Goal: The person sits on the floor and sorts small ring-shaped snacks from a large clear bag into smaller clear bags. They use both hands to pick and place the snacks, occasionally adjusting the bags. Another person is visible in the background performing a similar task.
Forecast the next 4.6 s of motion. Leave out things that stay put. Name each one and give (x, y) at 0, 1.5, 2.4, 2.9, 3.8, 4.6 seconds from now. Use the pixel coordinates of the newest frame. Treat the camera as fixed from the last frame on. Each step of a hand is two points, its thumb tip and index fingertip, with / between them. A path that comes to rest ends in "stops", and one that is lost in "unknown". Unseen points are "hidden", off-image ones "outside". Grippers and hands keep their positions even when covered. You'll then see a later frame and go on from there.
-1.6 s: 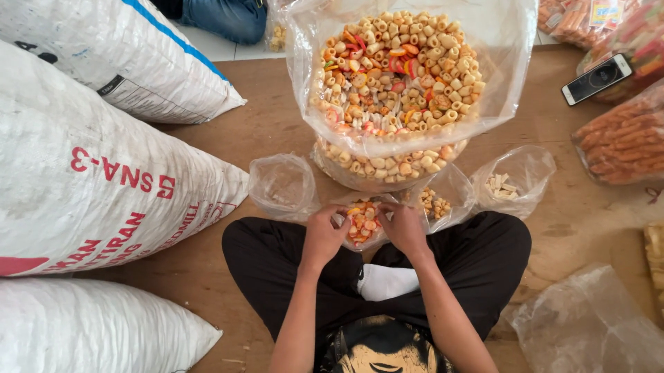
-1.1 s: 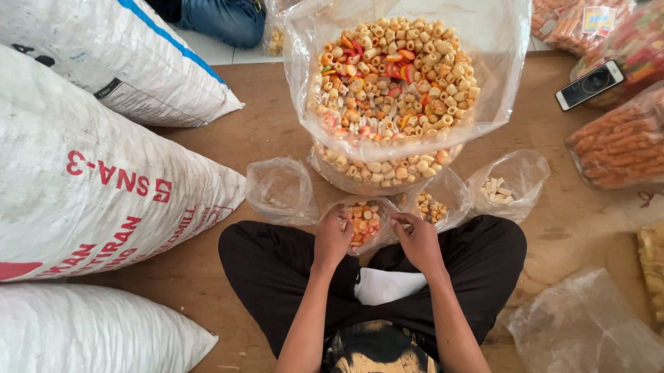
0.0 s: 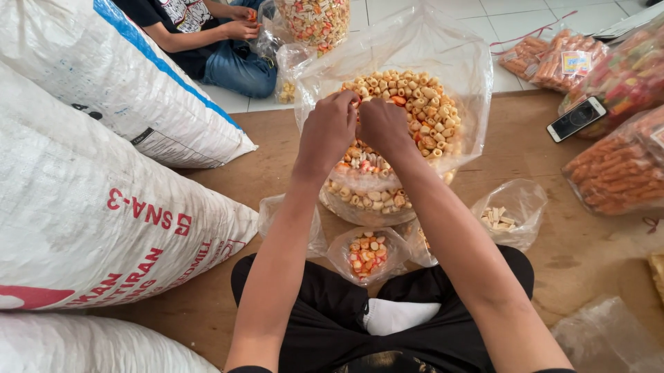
left hand: (352, 109)/(358, 103) (354, 204)/(353, 199) (351, 250)/(351, 243) (359, 178)/(363, 169) (357, 105)/(357, 109) (353, 101)/(360, 106)
right hand: (360, 130)/(369, 127) (375, 221)/(374, 212) (388, 253)/(382, 244) (392, 173)/(387, 164) (380, 124)/(384, 123) (399, 153)/(411, 154)

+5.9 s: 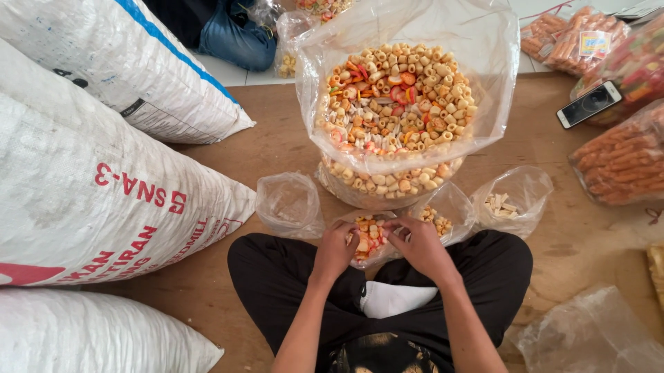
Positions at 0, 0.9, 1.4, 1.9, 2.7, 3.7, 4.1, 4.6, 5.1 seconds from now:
small clear bag of red and orange snacks: (368, 235) (373, 231) (373, 231) (373, 231) (365, 231) (383, 224) stops
pink snack piece: hidden hidden hidden hidden hidden hidden hidden (420, 81) (427, 187)
left hand: (356, 232)/(358, 229) (406, 96)/(401, 98) (414, 91)/(407, 99) (411, 86)/(405, 88) (354, 226)/(353, 222) (387, 108)/(391, 105) (400, 90)/(396, 95) (402, 83)/(401, 85) (405, 88)/(401, 91)
right hand: (389, 235)/(384, 226) (418, 91)/(428, 86) (426, 82)/(434, 83) (434, 106)/(438, 102) (387, 228)/(385, 223) (412, 96)/(414, 91) (412, 88)/(415, 86) (421, 88)/(425, 87) (427, 196)/(431, 189)

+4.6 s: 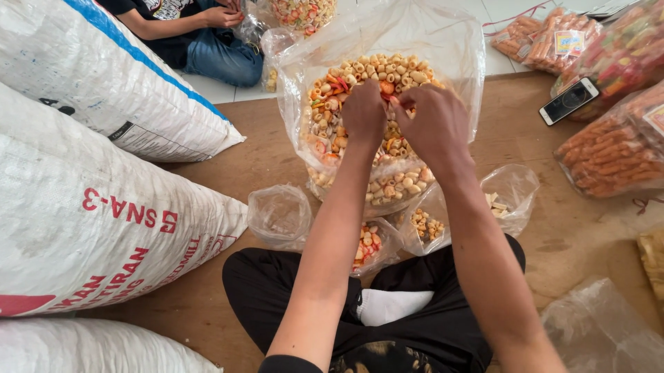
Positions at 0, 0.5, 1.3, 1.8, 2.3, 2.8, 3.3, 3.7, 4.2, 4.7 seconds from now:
small clear bag of red and orange snacks: (370, 245) (370, 245) (359, 245) (363, 244) (361, 244) (361, 244) (361, 244) (361, 244) (361, 244) (355, 242)
pink snack piece: (394, 102) (406, 206) hidden hidden hidden hidden hidden hidden hidden hidden
left hand: (380, 103)/(379, 104) (383, 107)/(380, 109) (348, 249)/(346, 244) (355, 251)/(352, 245) (353, 214)/(354, 212) (379, 123)/(377, 123) (377, 118)/(374, 114) (378, 100)/(378, 101) (364, 103)/(364, 97) (335, 241)/(333, 233)
right hand: (396, 108)/(400, 107) (407, 215)/(411, 207) (380, 249)/(377, 240) (382, 251)/(377, 241) (394, 229)/(388, 216) (397, 107)/(404, 99) (401, 97)/(406, 95) (401, 92)/(404, 94) (412, 111)/(415, 109) (381, 241)/(379, 235)

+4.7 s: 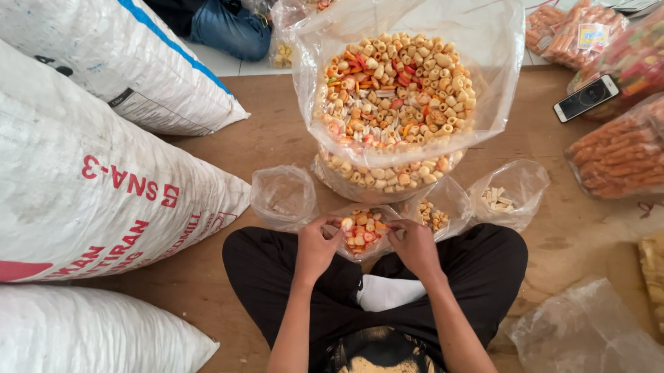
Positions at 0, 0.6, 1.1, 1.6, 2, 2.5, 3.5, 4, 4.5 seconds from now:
red snack piece: hidden hidden hidden hidden hidden (426, 44) (439, 128) hidden hidden
left hand: (343, 229)/(341, 221) (352, 229)/(350, 220) (367, 214)/(370, 201) (380, 162)/(383, 149) (384, 138)/(389, 128) (394, 71)/(400, 80) (388, 104)/(391, 101) (352, 233)/(355, 229) (352, 234)/(350, 232)
right hand: (390, 231)/(387, 226) (405, 237)/(402, 229) (415, 186)/(412, 175) (424, 63)/(423, 69) (434, 58)/(428, 68) (439, 49)/(450, 63) (442, 137)/(450, 135) (372, 232)/(371, 229) (387, 240)/(382, 233)

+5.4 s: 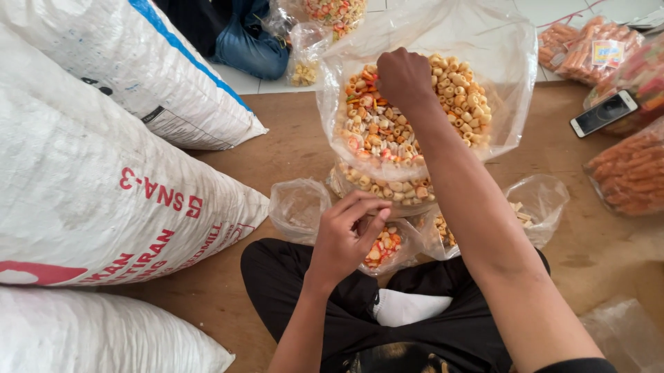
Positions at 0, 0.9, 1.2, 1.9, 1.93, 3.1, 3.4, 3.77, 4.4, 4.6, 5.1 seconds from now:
left hand: (387, 213)/(393, 206) (369, 84)/(375, 89) (363, 78)/(369, 86) (377, 122)/(374, 127) (372, 135)/(370, 138) (359, 243)/(359, 234) (373, 207)/(377, 201) (386, 118)/(387, 111) (367, 79)/(373, 89) (363, 79)/(370, 92) (360, 83)/(365, 94)
right hand: (382, 81)/(392, 86) (414, 74)/(421, 81) (422, 75)/(427, 85) (428, 126)/(435, 121) (429, 138)/(435, 133) (397, 254)/(393, 245) (397, 233)/(393, 220) (398, 147)/(401, 136) (395, 79)/(392, 84) (395, 77)/(389, 84) (397, 67)/(398, 81)

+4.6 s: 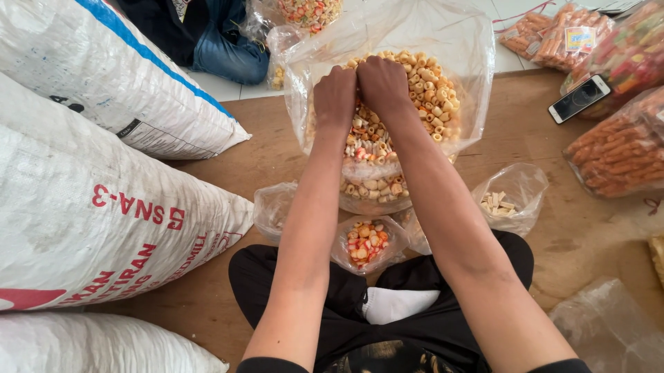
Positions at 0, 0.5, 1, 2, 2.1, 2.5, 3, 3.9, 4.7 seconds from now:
pink snack piece: hidden hidden hidden hidden hidden hidden hidden (398, 84) (379, 136)
left hand: (344, 85)/(352, 98) (340, 91)/(346, 101) (333, 206)/(336, 202) (351, 240)/(353, 234) (357, 233)/(359, 228) (362, 151)/(363, 142) (365, 99)/(369, 105) (395, 95)/(389, 87) (347, 148)/(338, 145)
right hand: (376, 81)/(370, 88) (377, 73)/(378, 87) (379, 217)/(376, 209) (374, 247)/(374, 243) (369, 246)/(370, 242) (362, 193)/(360, 192) (412, 94)/(413, 105) (412, 84)/(422, 98) (394, 143)/(391, 137)

